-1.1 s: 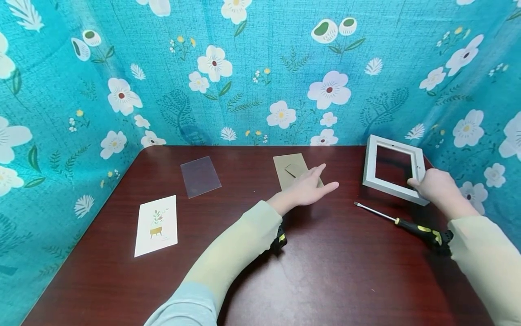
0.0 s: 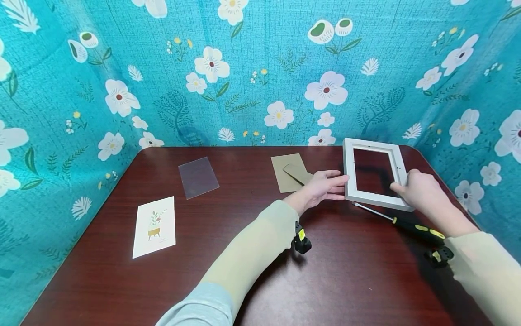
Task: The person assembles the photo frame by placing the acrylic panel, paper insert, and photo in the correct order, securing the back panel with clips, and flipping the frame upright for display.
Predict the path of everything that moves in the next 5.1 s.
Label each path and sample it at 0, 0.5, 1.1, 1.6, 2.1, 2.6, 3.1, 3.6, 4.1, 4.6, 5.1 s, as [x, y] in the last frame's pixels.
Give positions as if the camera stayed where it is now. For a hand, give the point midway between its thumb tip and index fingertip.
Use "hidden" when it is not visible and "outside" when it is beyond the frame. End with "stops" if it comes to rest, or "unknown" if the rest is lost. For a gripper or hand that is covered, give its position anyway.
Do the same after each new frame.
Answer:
white photo frame: [374, 173] [370, 173] [361, 173] [346, 174] [331, 181] [312, 186] [299, 196] [292, 213] [289, 225] stops
left hand: [349, 175] [350, 178] [340, 180] [325, 182] [306, 186] [288, 192] [276, 199] [270, 212] [270, 227] [268, 233] [267, 228]
right hand: [406, 186] [403, 183] [394, 171] [377, 174] [358, 180] [339, 183] [326, 192] [316, 200] [310, 210] [309, 214] [307, 214]

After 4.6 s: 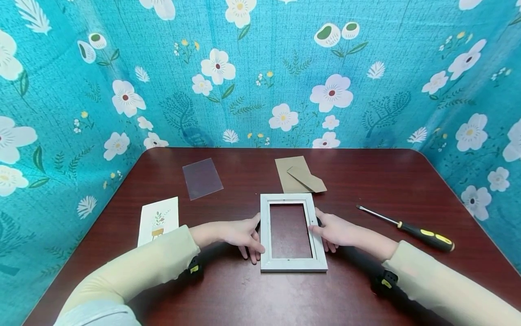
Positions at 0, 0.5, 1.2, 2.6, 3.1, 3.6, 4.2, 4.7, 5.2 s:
white photo frame: [291, 232] [290, 229] [288, 224] stops
left hand: [272, 235] [271, 230] [270, 224] [268, 219] [263, 212] [228, 179] [195, 168] [199, 172] [201, 175]
right hand: [314, 217] [311, 217] [309, 213] [311, 206] stops

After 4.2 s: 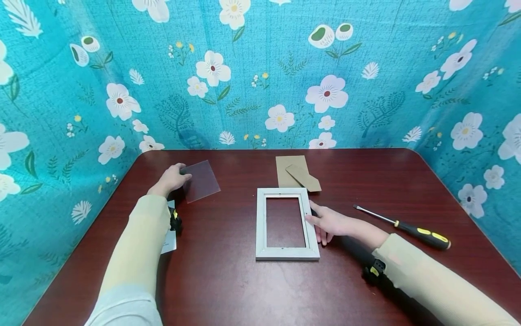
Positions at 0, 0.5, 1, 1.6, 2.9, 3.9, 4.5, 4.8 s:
clear acrylic panel: [200, 180] [204, 183] [204, 184] [205, 185] [204, 183] [206, 173] [230, 173] [245, 176]
left hand: [191, 170] [196, 174] [198, 178] [198, 178] [193, 172] [193, 160] [218, 156] [235, 158]

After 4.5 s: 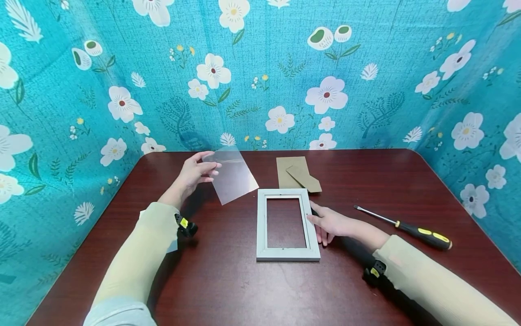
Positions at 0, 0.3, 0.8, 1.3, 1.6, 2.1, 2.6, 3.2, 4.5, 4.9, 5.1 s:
clear acrylic panel: [230, 174] [245, 177] [271, 186] [282, 200] [283, 207] [285, 212] [285, 216] [286, 218] stops
left hand: [219, 157] [236, 159] [260, 168] [274, 179] [276, 183] [279, 188] [281, 191] [281, 195] [281, 200] [280, 202] [282, 204]

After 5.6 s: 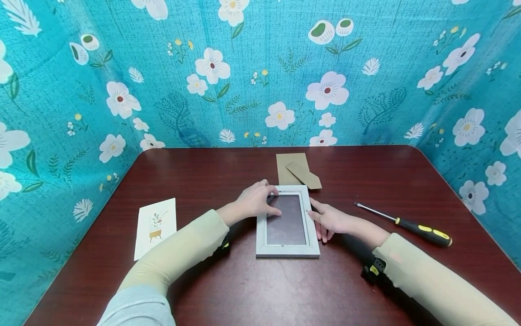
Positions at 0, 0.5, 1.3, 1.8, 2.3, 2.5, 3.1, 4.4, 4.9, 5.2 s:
left hand: [284, 205] [284, 206] [279, 201] [239, 196] [186, 199] [166, 206] [147, 224] [151, 222] stops

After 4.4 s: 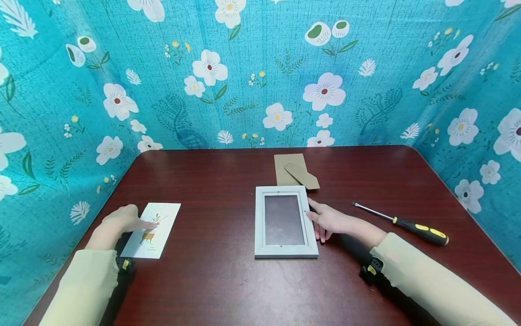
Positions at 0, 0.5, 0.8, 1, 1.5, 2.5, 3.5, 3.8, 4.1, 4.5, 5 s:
photo card with plant print: [151, 230] [152, 231] [151, 231] [150, 231] [156, 224] [175, 200] [240, 191] [261, 193] [271, 198] [270, 207] [274, 211]

